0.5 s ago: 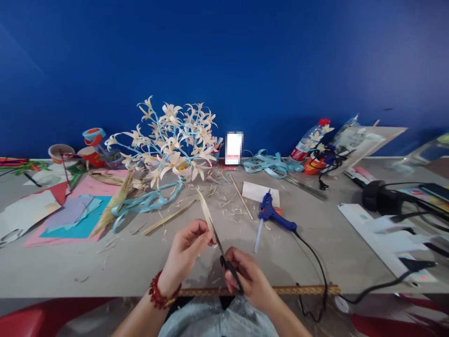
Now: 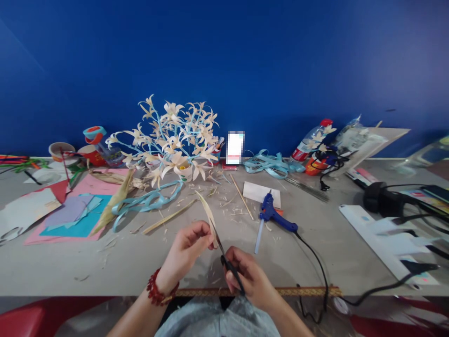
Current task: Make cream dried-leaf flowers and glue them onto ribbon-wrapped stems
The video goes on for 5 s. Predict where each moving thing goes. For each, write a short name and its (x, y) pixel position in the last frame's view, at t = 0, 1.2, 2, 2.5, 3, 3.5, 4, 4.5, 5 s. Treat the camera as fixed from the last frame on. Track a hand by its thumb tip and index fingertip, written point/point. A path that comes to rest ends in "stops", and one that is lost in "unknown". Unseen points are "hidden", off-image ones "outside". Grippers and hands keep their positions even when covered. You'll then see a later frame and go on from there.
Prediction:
black-handled scissors: (224, 255) (225, 255) (229, 247) (233, 231) (233, 231) (235, 235) (227, 256) stops
small cream dried-leaf petal: (213, 238) (213, 243) (210, 242) (218, 251) (216, 245) (217, 239) (214, 242) stops
long cream dried-leaf strip: (205, 206) (213, 209) (218, 207) stops
left hand: (215, 233)/(213, 244) (215, 233)/(213, 249) (213, 234)/(209, 248) (220, 249)/(217, 259) (218, 243)/(214, 249) (214, 235)/(216, 242) (212, 235)/(213, 246) (211, 235)/(212, 246) (212, 234)/(209, 249)
right hand: (226, 270)/(230, 269) (226, 269)/(232, 270) (223, 256)/(232, 256) (220, 246)/(229, 236) (220, 246)/(230, 236) (221, 248)/(231, 242) (222, 271)/(233, 266) (220, 270)/(234, 267) (221, 272)/(237, 267)

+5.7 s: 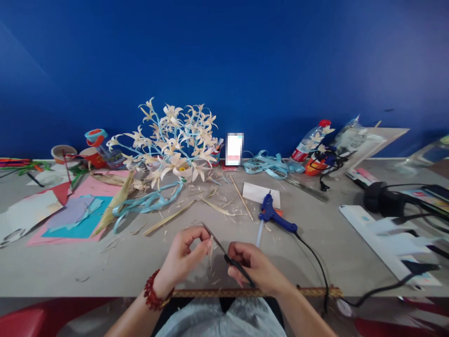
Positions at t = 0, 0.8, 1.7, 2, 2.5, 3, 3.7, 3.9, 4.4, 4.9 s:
black-handled scissors: (227, 256) (230, 258) (233, 241) (231, 234) (236, 232) (233, 242) (224, 260) stops
small cream dried-leaf petal: (210, 244) (209, 248) (209, 241) (215, 239) (218, 250) (210, 235) stops
left hand: (211, 238)/(206, 252) (214, 242)/(206, 252) (211, 236)/(208, 244) (214, 237)/(213, 242) (215, 248)/(211, 254) (212, 238)/(210, 243) (215, 237)/(213, 244) stops
right hand: (226, 270)/(236, 265) (227, 274)/(241, 267) (228, 258)/(237, 252) (214, 252)/(223, 239) (223, 250)/(229, 238) (222, 252)/(229, 249) (222, 276)/(230, 273) stops

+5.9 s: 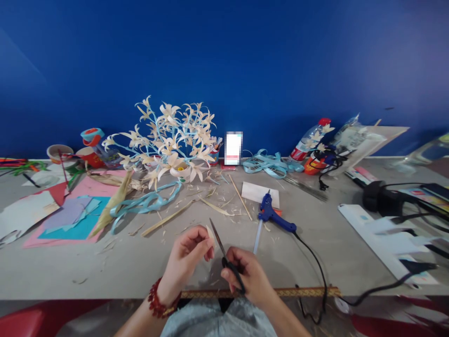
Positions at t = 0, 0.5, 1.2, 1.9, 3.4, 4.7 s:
black-handled scissors: (225, 257) (227, 248) (217, 238) (216, 232) (222, 238) (220, 237)
small cream dried-leaf petal: (210, 235) (206, 231) (206, 215) (206, 211) (209, 220) (208, 223)
left hand: (213, 238)/(210, 247) (207, 232)/(205, 243) (207, 217)/(205, 224) (208, 212)/(205, 221) (210, 222)/(207, 228) (209, 225)/(206, 231)
right hand: (221, 269)/(233, 269) (222, 257)/(233, 261) (212, 254)/(226, 255) (213, 247)/(225, 252) (226, 252)/(229, 256) (225, 246)/(228, 237)

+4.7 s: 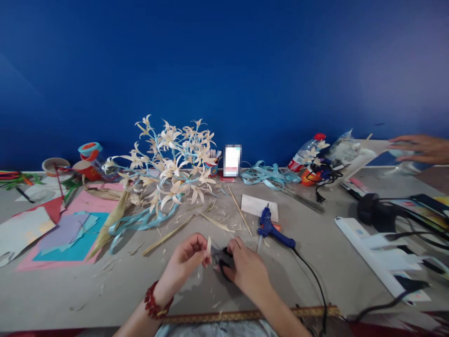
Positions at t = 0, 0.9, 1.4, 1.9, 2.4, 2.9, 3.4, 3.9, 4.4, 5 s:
black-handled scissors: (221, 258) (220, 272) stops
small cream dried-leaf petal: (209, 246) (216, 255) (215, 251) (217, 252) (219, 248) (220, 250) (216, 252) (211, 251) stops
left hand: (210, 248)/(207, 254) (215, 255)/(215, 251) (211, 250)/(215, 255) (210, 253)/(216, 254) (206, 249)/(211, 249) (209, 253)/(215, 250) (209, 252)/(215, 259) (206, 250)/(212, 257) (206, 252)/(210, 261) (206, 251)/(211, 261)
right hand: (226, 265)/(229, 255) (223, 251)/(217, 251) (221, 249)/(220, 254) (224, 251)/(224, 259) (228, 251)/(229, 259) (230, 250)/(231, 257) (223, 249)/(222, 255) (216, 251)/(214, 252) (222, 248)/(218, 246) (216, 251)/(215, 253)

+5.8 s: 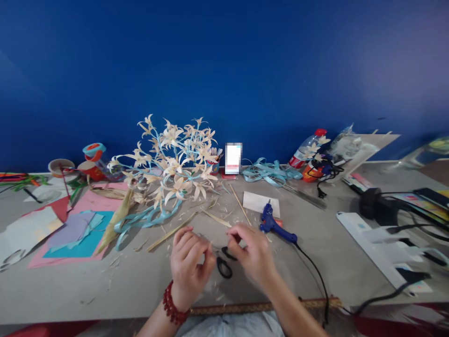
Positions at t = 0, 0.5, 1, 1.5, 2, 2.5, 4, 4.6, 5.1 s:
small cream dried-leaf petal: (212, 248) (207, 246) (213, 251) (212, 252) (222, 263) (218, 253) (217, 261) (212, 250) (215, 243)
left hand: (207, 246)/(212, 254) (202, 246)/(206, 255) (199, 251)/(210, 247) (211, 249)/(212, 253) (209, 256)/(207, 264) (213, 257)/(217, 251) (211, 255)/(209, 263) (205, 251)/(206, 258) (210, 247)/(210, 250)
right hand: (233, 235)/(230, 239) (228, 236)/(227, 242) (217, 254)/(217, 246) (219, 255)/(218, 252) (225, 257)/(230, 257) (222, 252)/(227, 253) (221, 260)/(224, 263) (220, 255)/(225, 258) (224, 241)/(228, 250)

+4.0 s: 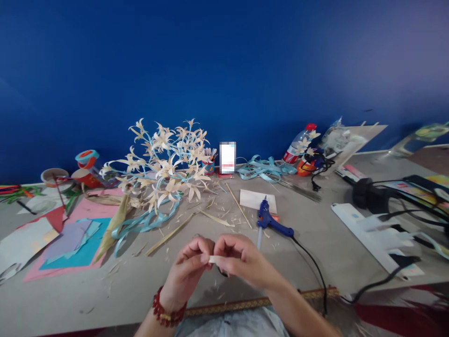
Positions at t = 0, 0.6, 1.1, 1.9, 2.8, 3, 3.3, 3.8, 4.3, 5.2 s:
black-handled scissors: (221, 268) (221, 268) (221, 268) (226, 249) (221, 261) (221, 261) (222, 261) (223, 260) (223, 261) (223, 256)
small cream dried-leaf petal: (213, 259) (209, 249) (212, 242) (203, 233) (208, 234) (208, 234) (207, 234) (207, 235) (207, 237) (200, 223)
left hand: (207, 254)/(206, 262) (201, 250)/(203, 258) (207, 246)/(207, 250) (203, 236)/(202, 240) (208, 237)/(208, 242) (208, 238)/(208, 243) (208, 238)/(208, 243) (207, 238)/(207, 243) (208, 241)/(207, 245) (198, 226)/(200, 229)
right hand: (217, 258)/(220, 261) (216, 254)/(222, 256) (221, 239)/(226, 248) (227, 258)/(232, 258) (224, 275)/(230, 272) (223, 275)/(230, 273) (222, 276)/(232, 273) (224, 274)/(233, 272) (220, 276)/(233, 273) (233, 262)/(233, 254)

